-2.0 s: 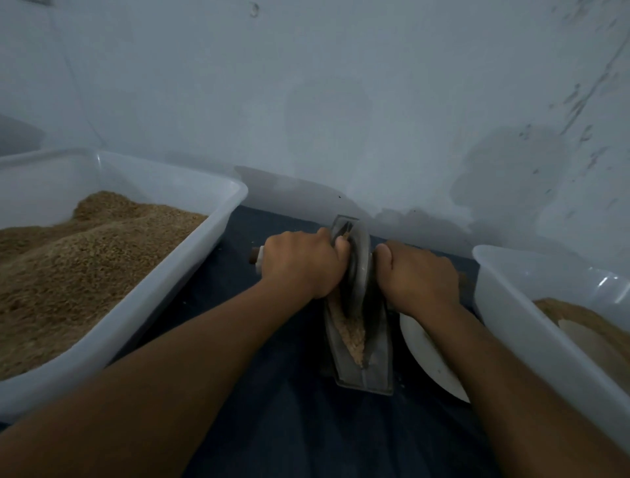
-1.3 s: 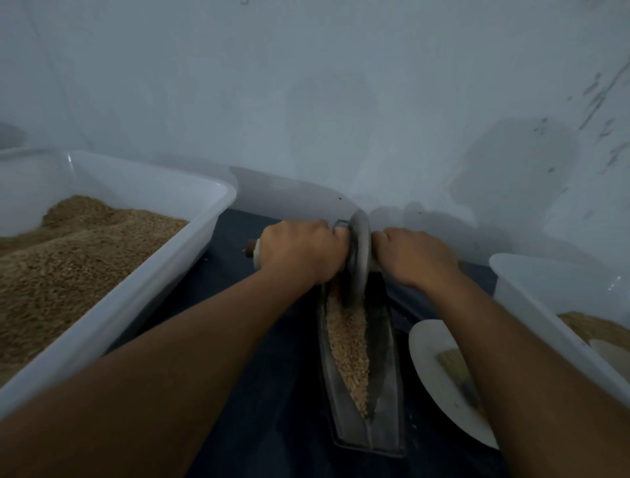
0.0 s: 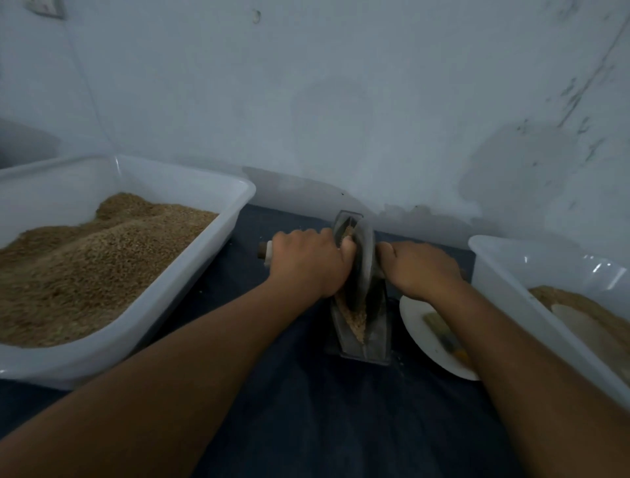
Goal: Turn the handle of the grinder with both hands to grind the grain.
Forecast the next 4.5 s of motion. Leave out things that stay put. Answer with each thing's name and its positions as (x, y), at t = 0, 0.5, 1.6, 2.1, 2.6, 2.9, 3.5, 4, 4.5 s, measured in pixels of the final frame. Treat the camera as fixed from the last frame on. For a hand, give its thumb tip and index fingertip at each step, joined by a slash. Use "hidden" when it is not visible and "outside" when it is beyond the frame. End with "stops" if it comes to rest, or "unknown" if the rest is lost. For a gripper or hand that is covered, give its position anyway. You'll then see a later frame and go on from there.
metal grinding wheel with wooden axle handle: (363, 261) (357, 252) (363, 262) (359, 260) (360, 241) (361, 237) (364, 256) (361, 263) (363, 244)
left hand: (351, 238)/(324, 247) (345, 223)/(326, 239) (361, 234)/(328, 251) (352, 234)/(330, 247) (351, 215)/(330, 230) (350, 213)/(329, 230) (352, 229)/(329, 242) (349, 237)/(326, 251) (351, 218)/(330, 234)
right hand: (381, 241)/(391, 271) (374, 224)/(385, 252) (382, 237)/(388, 263) (379, 232)/(386, 261) (375, 216)/(385, 239) (374, 215)/(385, 238) (382, 232)/(387, 257) (381, 236)/(391, 259) (378, 220)/(382, 236)

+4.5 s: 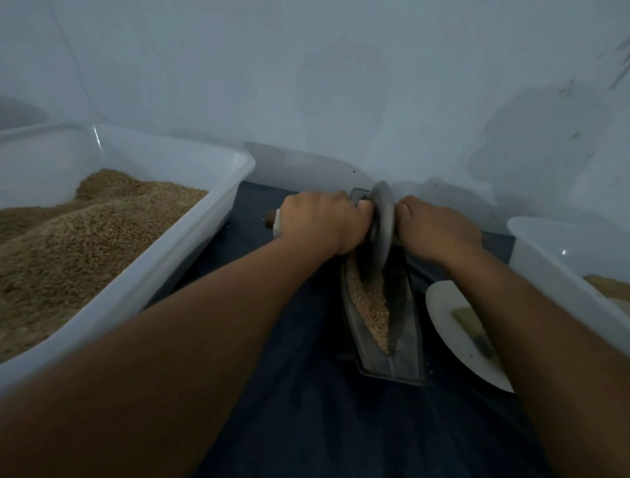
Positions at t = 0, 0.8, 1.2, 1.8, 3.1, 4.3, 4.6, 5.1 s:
metal grinding wheel with wooden axle handle: (381, 228) (382, 233) (389, 253) (389, 243) (382, 252) (375, 217) (377, 225) (383, 253)
left hand: (367, 197)/(341, 216) (368, 204)/(341, 222) (375, 220)/(339, 239) (372, 209)/(344, 230) (372, 225)/(337, 233) (362, 190)/(337, 203) (365, 197)/(336, 218) (373, 227)/(337, 235)
right hand: (400, 199)/(402, 219) (402, 203)/(403, 219) (415, 229)/(419, 251) (408, 216)/(407, 237) (410, 228)/(415, 258) (393, 190)/(394, 210) (398, 199)/(400, 226) (408, 229)/(408, 256)

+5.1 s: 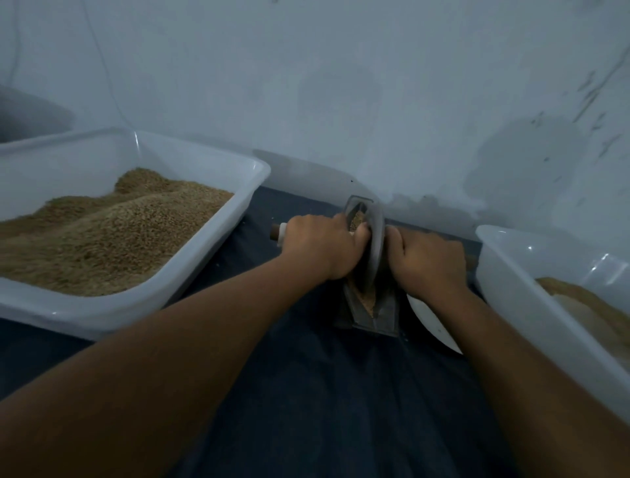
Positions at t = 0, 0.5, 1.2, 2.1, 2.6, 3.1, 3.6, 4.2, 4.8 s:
metal grinding wheel with wooden axle handle: (374, 246) (373, 247) (372, 220) (373, 244) (376, 252) (377, 241) (374, 218) (379, 230) (384, 251)
left hand: (367, 225)/(337, 232) (366, 225)/(337, 228) (361, 195)/(342, 207) (364, 220)/(335, 231) (368, 233)/(337, 231) (371, 220)/(341, 226) (364, 197)/(344, 204) (370, 203)/(349, 218) (379, 232)/(345, 234)
right hand: (394, 228)/(394, 251) (393, 227)/(388, 246) (383, 200)/(381, 215) (391, 223)/(396, 249) (396, 235)/(397, 253) (397, 225)/(400, 255) (385, 200)/(393, 215) (393, 219)/(396, 236) (403, 239)/(409, 274)

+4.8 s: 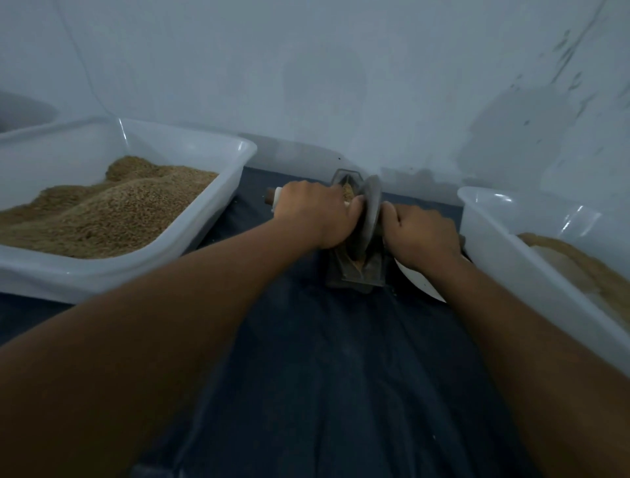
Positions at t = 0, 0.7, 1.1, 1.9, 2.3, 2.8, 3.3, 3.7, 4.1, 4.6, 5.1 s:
metal grinding wheel with wooden axle handle: (369, 215) (359, 196) (360, 191) (368, 213) (369, 220) (368, 218) (359, 200) (355, 191) (356, 200) (361, 214) (357, 196)
left hand: (363, 196)/(332, 203) (347, 172)/(330, 190) (345, 168)/(335, 180) (362, 191)/(333, 193) (364, 187)/(335, 184) (357, 185)/(332, 191) (341, 175)/(324, 186) (338, 167)/(322, 175) (336, 181)/(324, 188) (338, 192)/(325, 200) (333, 183)/(323, 184)
right hand: (386, 202)/(394, 234) (373, 174)/(375, 196) (373, 169)/(375, 192) (386, 198)/(392, 231) (393, 196)/(392, 225) (395, 194)/(394, 223) (377, 177)/(377, 189) (366, 165)/(365, 174) (374, 176)/(376, 198) (390, 202)/(396, 219) (373, 172)/(374, 185)

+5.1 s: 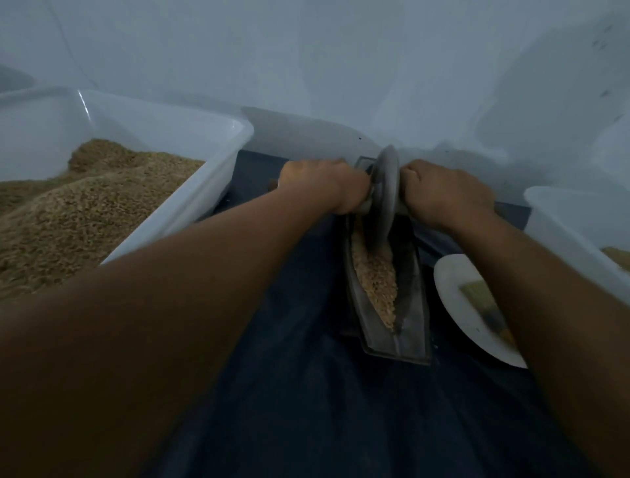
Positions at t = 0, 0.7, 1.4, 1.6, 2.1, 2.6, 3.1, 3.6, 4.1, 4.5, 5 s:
metal grinding wheel with wooden axle handle: (385, 197) (383, 206) (390, 208) (384, 196) (390, 192) (391, 216) (388, 207) (386, 188) (391, 215) (390, 219) (388, 191)
left hand: (354, 179)/(340, 178) (354, 197)/(348, 199) (361, 192)/(346, 197) (358, 192)/(345, 190) (367, 176)/(354, 173) (356, 209)/(350, 208) (355, 202)/(347, 208) (359, 173)/(348, 181) (363, 190)/(349, 199) (359, 192)/(341, 206) (359, 180)/(350, 181)
right hand: (408, 166)/(407, 181) (408, 179)/(409, 204) (414, 187)/(412, 205) (403, 176)/(407, 192) (401, 191)/(405, 186) (417, 204)/(422, 214) (410, 182)/(410, 206) (399, 171)/(402, 182) (417, 190)/(415, 222) (420, 192)/(420, 224) (403, 176)/(407, 186)

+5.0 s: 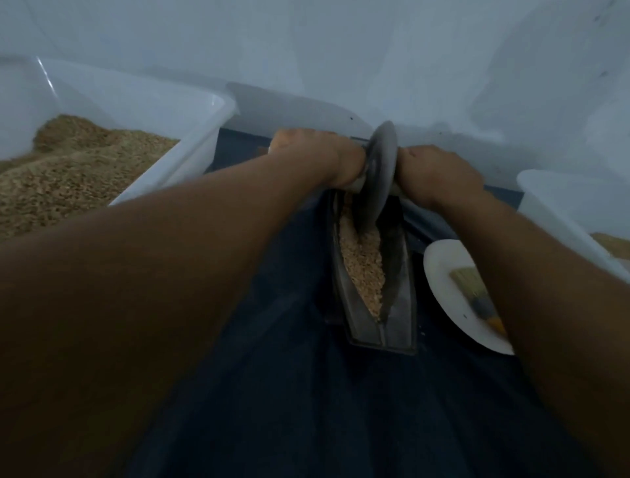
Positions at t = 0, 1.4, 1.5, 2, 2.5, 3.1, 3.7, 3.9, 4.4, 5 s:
metal grinding wheel with wooden axle handle: (378, 174) (379, 183) (377, 177) (378, 176) (379, 206) (380, 194) (373, 174) (374, 192) (380, 216) (380, 188)
left hand: (348, 162)/(338, 163) (347, 174)/(332, 175) (346, 167)/(330, 171) (350, 161)/(335, 169) (343, 176)/(326, 202) (351, 163)/(334, 186) (346, 152)/(325, 163) (346, 158)/(326, 184) (348, 177)/(314, 209) (352, 158)/(333, 172)
right hand: (394, 158)/(398, 169) (401, 156)/(406, 187) (397, 148)/(403, 177) (399, 158)/(402, 168) (409, 173)/(416, 214) (406, 164)/(409, 195) (395, 152)/(401, 172) (399, 155)/(404, 189) (416, 189)/(419, 227) (406, 161)/(406, 187)

